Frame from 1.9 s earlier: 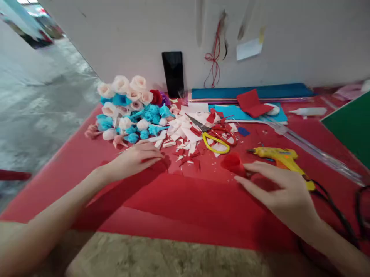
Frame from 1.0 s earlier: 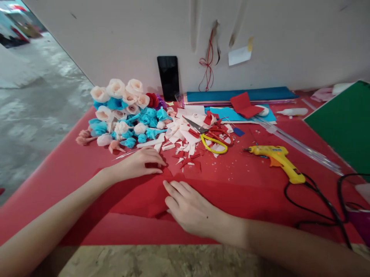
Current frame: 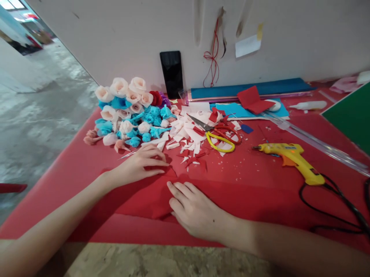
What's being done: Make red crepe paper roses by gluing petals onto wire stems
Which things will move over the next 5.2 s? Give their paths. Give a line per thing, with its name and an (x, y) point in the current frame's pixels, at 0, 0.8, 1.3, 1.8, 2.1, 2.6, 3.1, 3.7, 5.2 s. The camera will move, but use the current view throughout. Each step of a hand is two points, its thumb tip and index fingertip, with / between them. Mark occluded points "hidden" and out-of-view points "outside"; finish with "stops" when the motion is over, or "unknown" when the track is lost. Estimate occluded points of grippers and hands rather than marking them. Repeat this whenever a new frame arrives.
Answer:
red crepe paper rose on a stem: (161, 208) (162, 209) (162, 210) (162, 209) (171, 181) (261, 165) (269, 158) (264, 159) (264, 148)
red crepe paper petal: (168, 170) (168, 171) (169, 172) (168, 168) (174, 165) (244, 159) (256, 152) hidden hidden
left hand: (163, 170)/(169, 167) (164, 174)/(168, 172) (158, 169)/(165, 169) (159, 166)/(164, 169) (169, 161)/(171, 162) (238, 169)/(252, 144) (254, 154)/(294, 149) (273, 174)/(282, 153) (271, 165)/(268, 161)
right hand: (177, 210)/(175, 202) (178, 209)/(175, 202) (178, 210)/(175, 202) (178, 210)/(175, 203) (185, 192)/(183, 183) (251, 182)/(246, 172) (252, 172)/(256, 164) (250, 169)/(249, 163) (251, 169)/(251, 162)

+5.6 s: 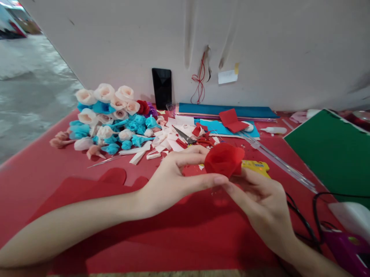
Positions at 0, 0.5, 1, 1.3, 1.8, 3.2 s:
red crepe paper rose on a stem: (224, 162) (209, 183) (206, 201) (208, 203) (198, 203) (194, 204)
left hand: (226, 180)/(228, 173) (207, 192)/(234, 147) (213, 212)/(219, 199) (214, 212)/(217, 202) (200, 211)/(204, 203) (190, 208)/(193, 205)
right hand: (222, 184)/(222, 183) (220, 201)/(223, 205) (215, 208)/(223, 210) (216, 210)/(222, 210) (208, 210)/(211, 209) (200, 206)/(200, 210)

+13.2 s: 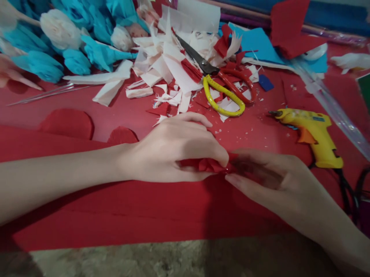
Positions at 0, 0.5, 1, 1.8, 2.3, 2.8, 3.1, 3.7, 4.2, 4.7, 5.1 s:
red crepe paper rose on a stem: (212, 165) (211, 166) (221, 145) hidden hidden hidden hidden hidden hidden hidden hidden
left hand: (214, 172)/(228, 176) (213, 172)/(225, 175) (214, 166)/(248, 107) unknown
right hand: (225, 177)/(222, 165) (225, 177)/(223, 165) (238, 165)/(234, 156) unknown

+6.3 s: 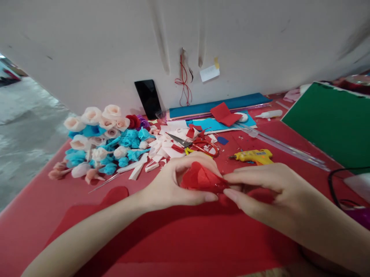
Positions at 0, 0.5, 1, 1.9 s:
red crepe paper rose on a stem: (202, 179) (201, 205) (198, 206) (198, 201)
left hand: (215, 200)/(221, 180) (210, 219)/(213, 198) (207, 214)/(211, 203) (204, 207)/(206, 196)

